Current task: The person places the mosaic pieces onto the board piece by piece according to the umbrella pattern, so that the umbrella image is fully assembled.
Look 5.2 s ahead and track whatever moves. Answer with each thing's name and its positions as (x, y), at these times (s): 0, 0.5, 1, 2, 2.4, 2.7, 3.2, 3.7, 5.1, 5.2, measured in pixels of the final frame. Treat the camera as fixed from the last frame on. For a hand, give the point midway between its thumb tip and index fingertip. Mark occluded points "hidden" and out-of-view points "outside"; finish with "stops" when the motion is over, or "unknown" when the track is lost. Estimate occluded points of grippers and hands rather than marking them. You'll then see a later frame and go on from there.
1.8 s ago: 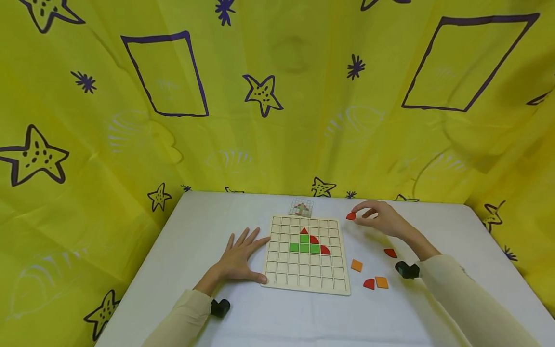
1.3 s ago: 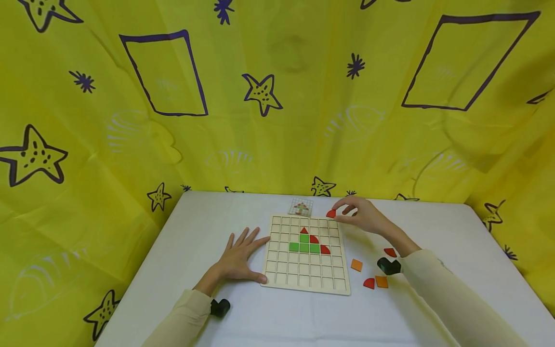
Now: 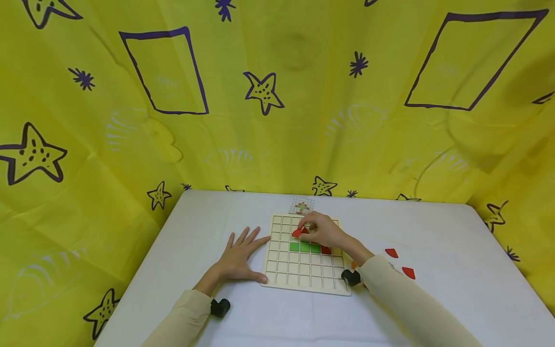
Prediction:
right hand: (304, 235) (303, 238) (303, 239) (303, 239) (303, 239) (303, 236) (316, 229) (343, 232) (415, 264) (417, 267)

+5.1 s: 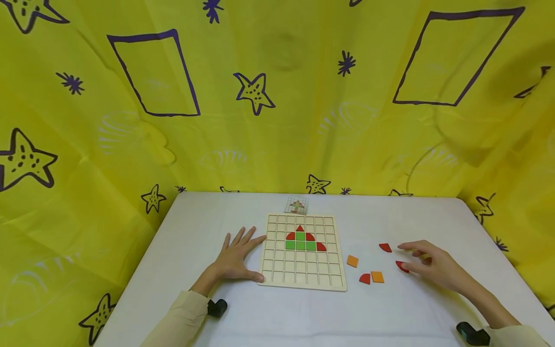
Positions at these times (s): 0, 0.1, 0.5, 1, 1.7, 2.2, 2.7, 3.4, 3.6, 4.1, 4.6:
red quarter-circle mosaic piece: (402, 266) (402, 266) (401, 264) (399, 265) (400, 265) (399, 262) (386, 243) (350, 221) (339, 219) (311, 220) (292, 226)
right hand: (408, 258) (409, 261) (410, 268) (410, 271) (409, 268) (408, 263) (396, 244) (359, 223) (348, 220) (319, 220) (299, 228)

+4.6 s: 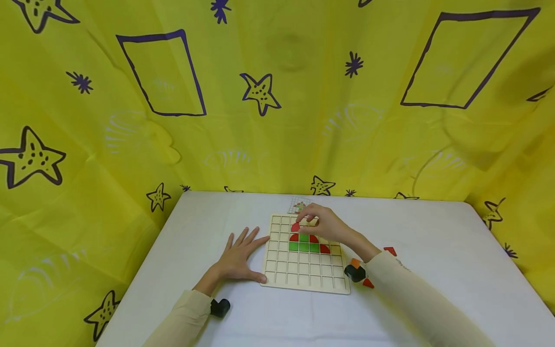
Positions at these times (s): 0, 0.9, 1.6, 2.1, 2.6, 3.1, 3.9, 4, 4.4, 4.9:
red quarter-circle mosaic piece: (296, 227) (284, 242) stops
right hand: (303, 229) (291, 243) (291, 247) (291, 248) (291, 248) (291, 247) (298, 238) (300, 237) (314, 233) (342, 235)

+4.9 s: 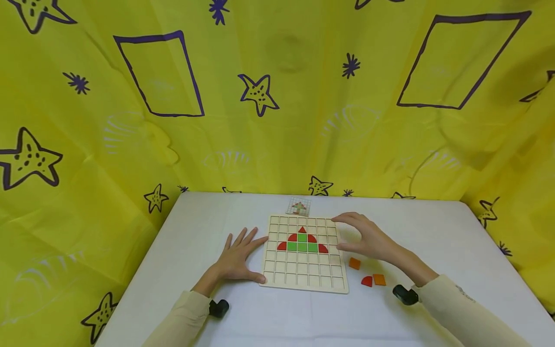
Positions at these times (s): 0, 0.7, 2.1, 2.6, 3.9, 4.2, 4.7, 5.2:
orange square mosaic piece: (355, 263) (355, 263) (354, 261) (354, 261) (317, 248) (306, 252) (303, 256) (303, 256)
right hand: (340, 235) (363, 250) (363, 265) (364, 265) (325, 252) (313, 256) stops

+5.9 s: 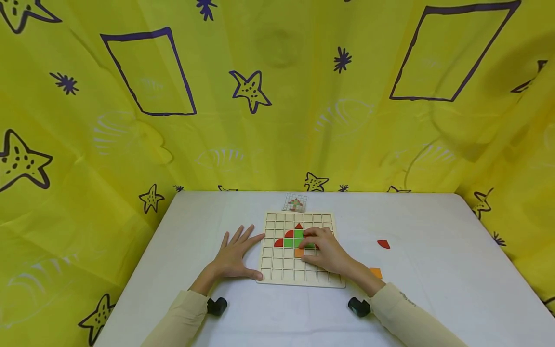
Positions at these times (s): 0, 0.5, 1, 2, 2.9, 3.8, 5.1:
orange square mosaic piece: (376, 273) (376, 273) (376, 273) (376, 273) (376, 273) (374, 265) (303, 261)
right hand: (306, 256) (312, 254) (342, 258) (381, 275) (383, 276) (380, 268) (309, 264)

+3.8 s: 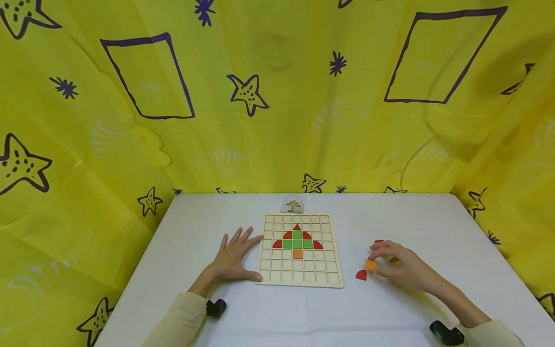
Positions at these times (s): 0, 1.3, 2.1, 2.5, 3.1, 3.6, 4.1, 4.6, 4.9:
orange square mosaic piece: (371, 264) (301, 261) (298, 264) stops
right hand: (378, 267) (307, 264) (303, 268) (303, 267) (303, 267) (303, 267) (316, 263) (342, 267) (354, 271)

